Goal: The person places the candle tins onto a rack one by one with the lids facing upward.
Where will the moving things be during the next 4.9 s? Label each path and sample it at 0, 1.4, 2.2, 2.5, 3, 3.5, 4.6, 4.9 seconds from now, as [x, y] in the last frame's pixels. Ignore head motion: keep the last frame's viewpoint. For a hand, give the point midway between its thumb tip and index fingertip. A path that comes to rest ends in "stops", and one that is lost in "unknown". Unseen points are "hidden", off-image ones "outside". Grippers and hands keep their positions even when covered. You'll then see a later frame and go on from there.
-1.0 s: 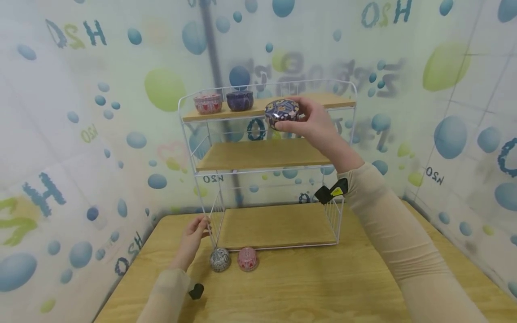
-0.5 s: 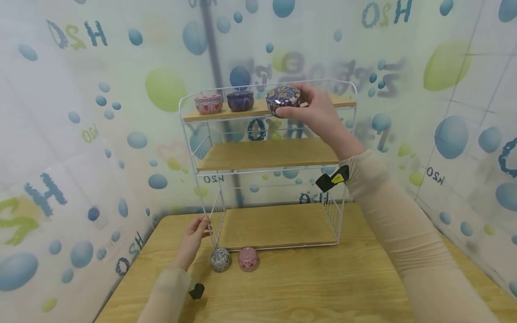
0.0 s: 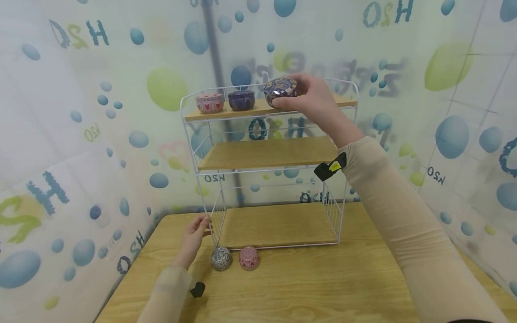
right hand: [274, 90] [269, 93] [271, 101] [273, 100] [271, 101] [278, 85] [252, 214] [247, 233]

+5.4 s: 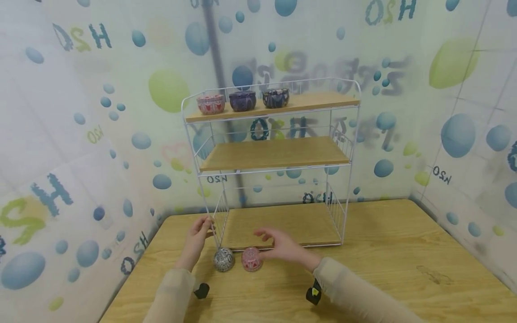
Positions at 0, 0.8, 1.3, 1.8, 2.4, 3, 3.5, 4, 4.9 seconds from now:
right hand: [251, 245] [245, 255] [244, 259] [244, 257] [244, 259] [245, 261] [246, 262] [247, 262] [250, 257]

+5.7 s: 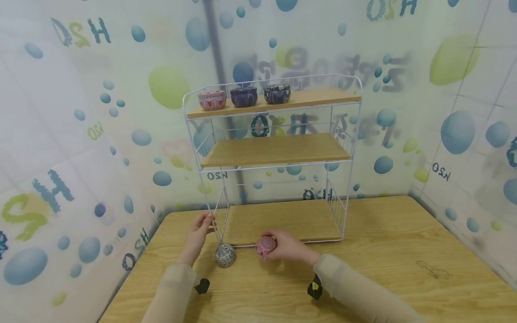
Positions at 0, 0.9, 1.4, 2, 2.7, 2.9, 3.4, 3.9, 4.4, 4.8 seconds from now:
pink candle tin with hearts: [267, 246] [276, 245] [278, 242] [277, 240] [277, 241] [278, 241] [279, 236] [278, 232] stops
right hand: [259, 248] [269, 246] [271, 243] [271, 242] [271, 242] [271, 242] [272, 238] [271, 235] stops

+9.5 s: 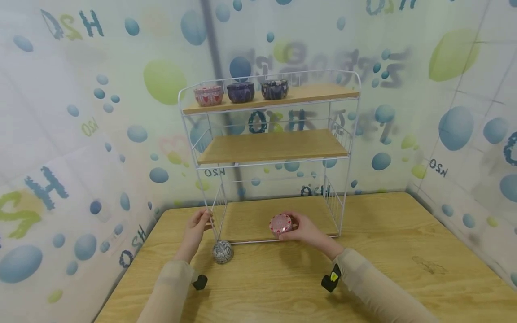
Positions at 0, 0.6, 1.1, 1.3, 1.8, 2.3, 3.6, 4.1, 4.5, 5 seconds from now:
pink candle tin with hearts: [281, 224] [280, 222] [280, 222] [280, 222] [281, 217] [281, 215] [283, 205] [285, 201] [286, 198] [287, 192]
right hand: [276, 226] [275, 225] [274, 224] [276, 223] [276, 219] [275, 216] [278, 207] [279, 202] [279, 199] [281, 192]

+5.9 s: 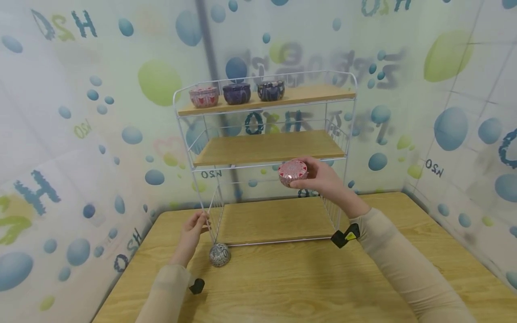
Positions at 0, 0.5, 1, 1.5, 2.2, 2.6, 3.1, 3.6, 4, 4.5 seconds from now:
pink candle tin with hearts: [293, 172] [297, 161] [300, 149] [304, 141] [306, 131] [307, 123] [305, 116] [306, 107] [309, 97] [311, 84]
right hand: [287, 172] [291, 161] [295, 149] [298, 140] [300, 131] [300, 122] [298, 115] [298, 106] [300, 96] [303, 83]

